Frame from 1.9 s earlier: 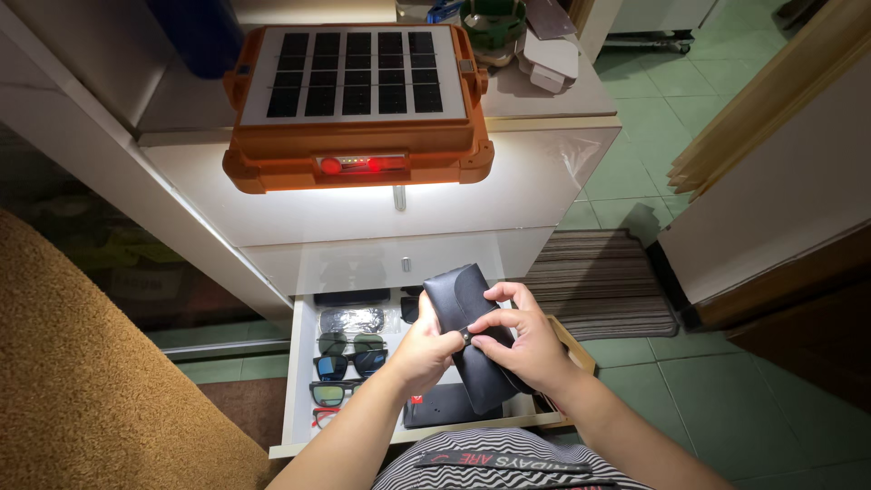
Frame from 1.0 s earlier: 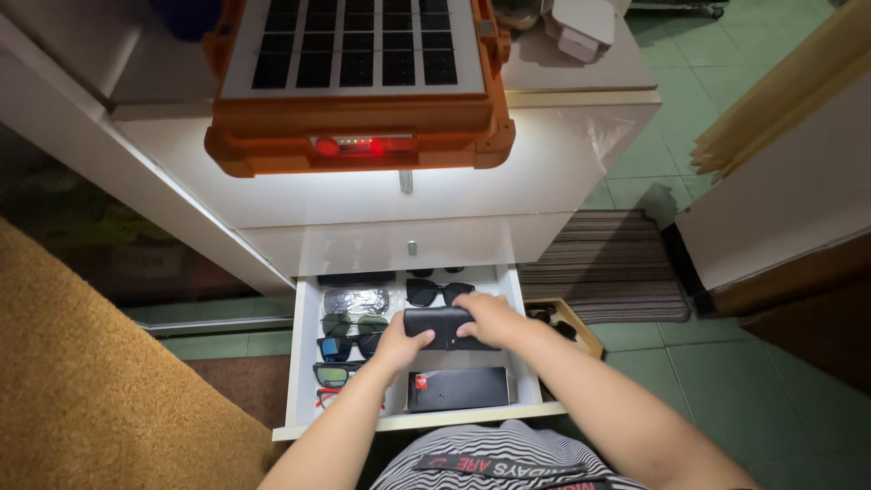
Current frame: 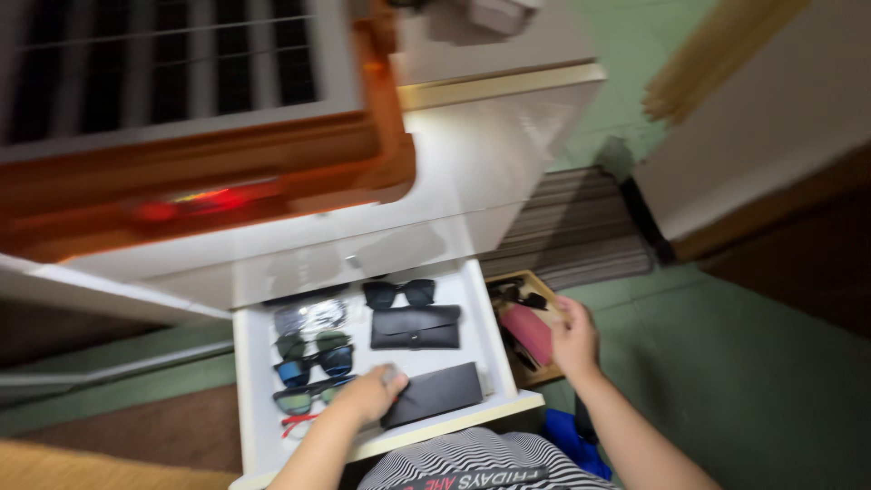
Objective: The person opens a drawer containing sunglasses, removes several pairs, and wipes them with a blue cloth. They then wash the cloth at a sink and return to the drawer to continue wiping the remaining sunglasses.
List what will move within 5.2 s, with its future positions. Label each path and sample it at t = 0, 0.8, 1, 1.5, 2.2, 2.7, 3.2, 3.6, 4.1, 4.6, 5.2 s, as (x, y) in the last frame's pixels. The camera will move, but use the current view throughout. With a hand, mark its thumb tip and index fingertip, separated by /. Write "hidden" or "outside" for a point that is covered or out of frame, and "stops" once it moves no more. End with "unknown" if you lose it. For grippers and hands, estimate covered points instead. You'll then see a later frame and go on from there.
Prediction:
black leather glasses case: (415, 327) (425, 332) (426, 329) (381, 317) (391, 288) hidden hidden hidden hidden (402, 274) (402, 274)
black thick-framed sunglasses: (399, 293) (399, 293) (399, 293) (393, 289) (400, 319) (409, 318) stops
narrow gray-lens sunglasses: (523, 295) (523, 295) (523, 295) (523, 295) (523, 295) (523, 295) (523, 295) (525, 295) (544, 292) (449, 332) (425, 326)
left hand: (404, 380)/(388, 366) (407, 359)/(425, 317) (407, 356)/(423, 317) (360, 350)/(373, 314) (372, 311)/(369, 273) (399, 279)/(395, 265) (435, 337)/(438, 300) (433, 332)/(438, 300) (447, 332)/(449, 303) (427, 359)/(428, 343) (408, 364)/(412, 325)
right hand: (556, 316)/(559, 299) (585, 369)/(588, 353) (579, 348)/(583, 331) (404, 299)/(405, 269) (408, 323)/(402, 293) (431, 357)/(428, 317) (537, 282)/(533, 275) (510, 323)/(510, 313) (543, 311)/(539, 305) (467, 343)/(463, 334) (445, 322)/(433, 311)

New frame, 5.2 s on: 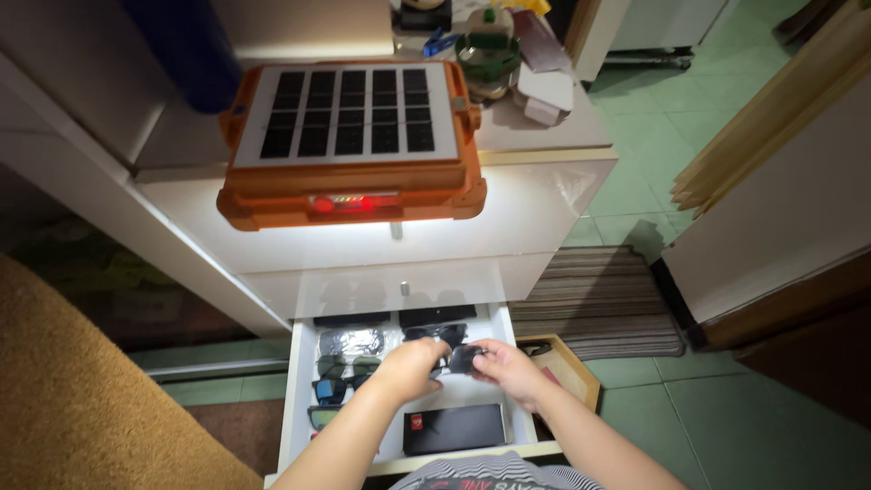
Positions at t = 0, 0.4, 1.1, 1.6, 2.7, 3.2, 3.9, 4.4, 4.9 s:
narrow gray-lens sunglasses: (457, 359) (453, 354) (448, 386) (465, 354) (441, 385) stops
white-framed clear glasses: (517, 382) (517, 382) (517, 382) (517, 382) (517, 382) (517, 382) (526, 380) (568, 336) (600, 226)
left hand: (439, 390)/(446, 356) (426, 369)/(416, 354) (426, 387)/(417, 375) (449, 365)/(447, 343) (423, 388)/(429, 386) (443, 372)/(438, 361) (452, 368)/(448, 357) (534, 358)/(537, 338) (475, 303)/(488, 282)
right hand: (475, 359)/(465, 348) (486, 352)/(480, 345) (472, 385)/(475, 378) (446, 396)/(437, 379) (594, 360)/(589, 354) (540, 410)/(539, 398) (530, 384)/(527, 376) (565, 334)/(574, 321) (621, 227)/(621, 232)

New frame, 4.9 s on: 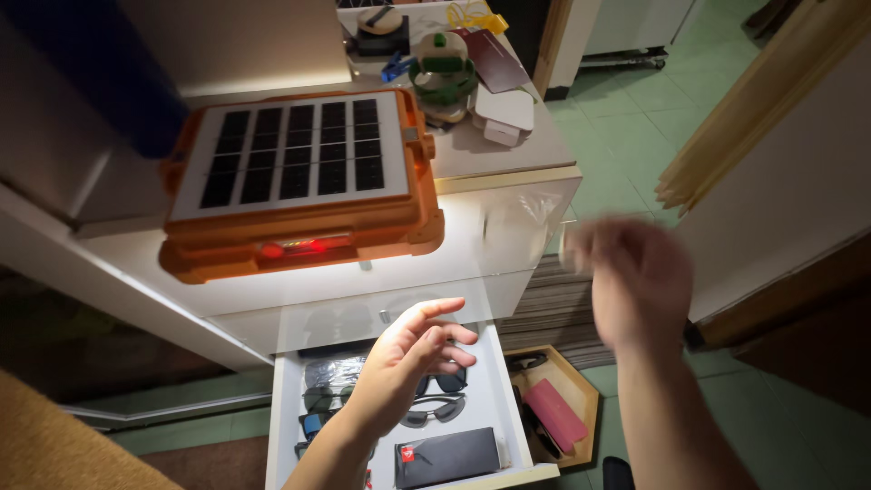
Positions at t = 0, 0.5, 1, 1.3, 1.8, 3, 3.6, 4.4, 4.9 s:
white-framed clear glasses: (572, 245) (500, 140) (509, 155) stops
dark metal-framed aviator sunglasses: (522, 395) (522, 395) (522, 395) (522, 395) (515, 381) (442, 387) (443, 414) (447, 408) (445, 416)
pink plastic glasses case: (554, 414) (554, 414) (554, 414) (554, 414) (554, 414) (554, 414) (554, 414) (557, 400) (556, 391)
left hand: (445, 335)/(460, 310) (441, 346)/(446, 326) (455, 376)/(454, 365) (441, 405)/(437, 389) (416, 421)/(412, 403) (427, 419)/(428, 384) (418, 418)/(424, 411) (446, 395)/(452, 378) (490, 372)/(493, 359)
right hand: (593, 245)/(594, 250) (534, 130)/(537, 109) (558, 372)/(557, 367) (519, 418)/(519, 418) (518, 399)/(519, 393) (467, 390)/(463, 378) (471, 412)/(469, 404) (568, 405)/(573, 391) (551, 408)/(555, 405)

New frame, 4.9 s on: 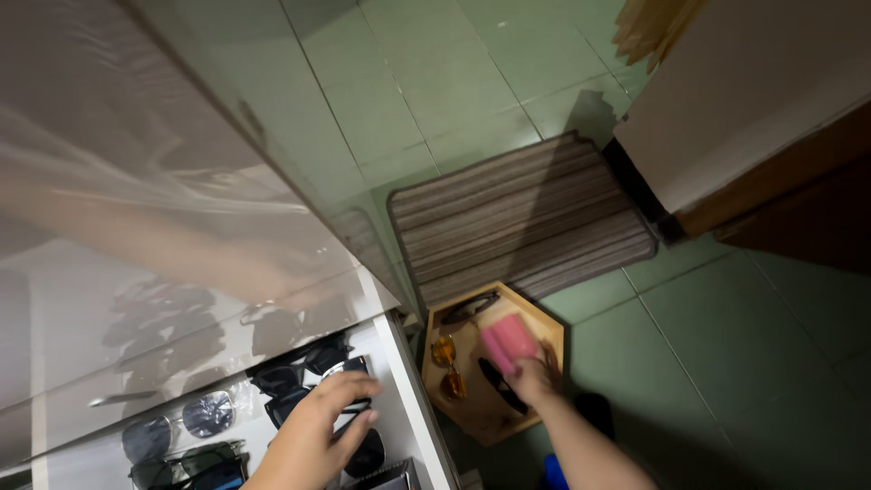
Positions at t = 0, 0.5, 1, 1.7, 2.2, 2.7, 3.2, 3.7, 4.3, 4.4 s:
pink plastic glasses case: (512, 346) (493, 343) (388, 432) (258, 475) outside outside outside outside outside outside
yellow-lens glasses: (448, 367) (444, 363) (441, 359) (401, 446) outside outside outside hidden hidden hidden
left hand: (375, 421)/(381, 392) (447, 337)/(457, 319) (322, 416)/(339, 408) outside/(212, 436) outside outside outside outside outside outside
right hand: (505, 375)/(510, 370) (530, 354)/(537, 347) (447, 385)/(449, 380) (455, 443)/(446, 434) outside outside outside outside/(228, 434) outside outside

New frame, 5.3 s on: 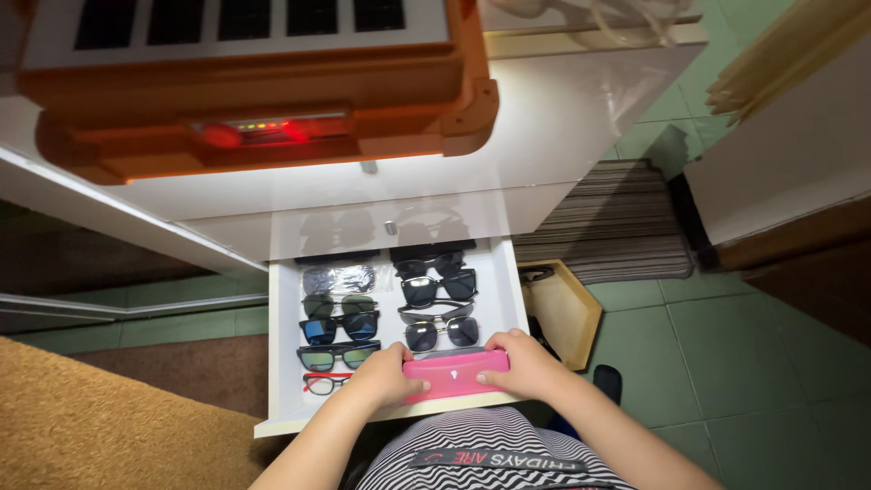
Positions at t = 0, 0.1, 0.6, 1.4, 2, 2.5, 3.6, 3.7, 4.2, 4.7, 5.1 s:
pink plastic glasses case: (455, 374) (451, 370) (412, 303) (490, 278) stops
green-lens sunglasses: (339, 306) (339, 306) (339, 306) (339, 306) (339, 306) (339, 306) (339, 304) (340, 301) (342, 282) stops
blue-lens sunglasses: (339, 328) (339, 328) (339, 328) (339, 328) (339, 328) (339, 328) (339, 328) (339, 328) (343, 312) (344, 322) (337, 302)
left hand: (427, 389)/(406, 360) (420, 381)/(398, 349) (396, 311)/(400, 302) (449, 309)/(444, 273) (438, 313)/(427, 273) (310, 300)/(317, 291) (320, 305)/(325, 295) (321, 305)/(325, 294) (319, 286)/(322, 274) stops
right hand: (482, 380)/(487, 352) (476, 374)/(480, 347) (414, 326)/(428, 311) (485, 322)/(485, 271) (485, 310)/(485, 266) (378, 290)/(368, 275) (351, 301)/(357, 292) (360, 306)/(364, 298) (366, 273)/(363, 268) (382, 313)/(371, 298) (365, 303)/(363, 288)

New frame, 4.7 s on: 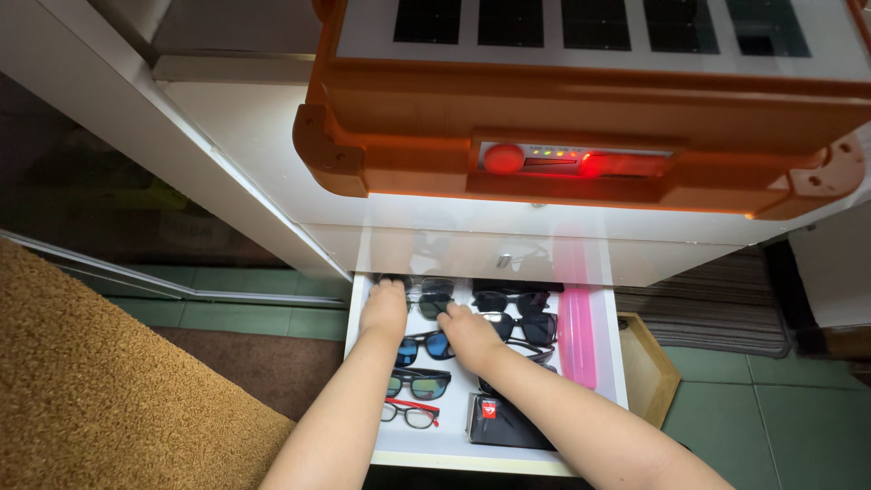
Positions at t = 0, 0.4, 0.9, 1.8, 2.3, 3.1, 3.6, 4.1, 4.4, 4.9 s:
blue-lens sunglasses: (419, 347) (414, 325) (409, 332) (411, 320) stops
black-framed glasses with pale greenish lenses: (411, 384) (411, 384) (411, 380) (412, 352) (410, 348) (399, 347) stops
red-framed glasses: (404, 412) (404, 412) (404, 412) (407, 399) (410, 380) (416, 375) stops
black wraparound sunglasses: hidden hidden hidden hidden hidden (663, 405) (663, 405) (614, 391) (621, 387) (768, 365)
left hand: (393, 302)/(394, 290) (393, 301)/(396, 289) (400, 385)/(406, 373) (404, 355)/(405, 339) (396, 367)/(412, 344) (666, 383)/(688, 363) (641, 365)/(647, 349) (609, 358)/(611, 337) (594, 359)/(596, 344) (683, 396)/(670, 340)
right hand: (455, 344)/(446, 325) (441, 331)/(441, 314) (441, 338)/(441, 314) (434, 400)/(429, 399) (429, 377)/(426, 361) (695, 415)/(697, 383) (671, 404)/(679, 385) (598, 412)/(589, 400) (594, 406)/(591, 391) (712, 413)/(699, 380)

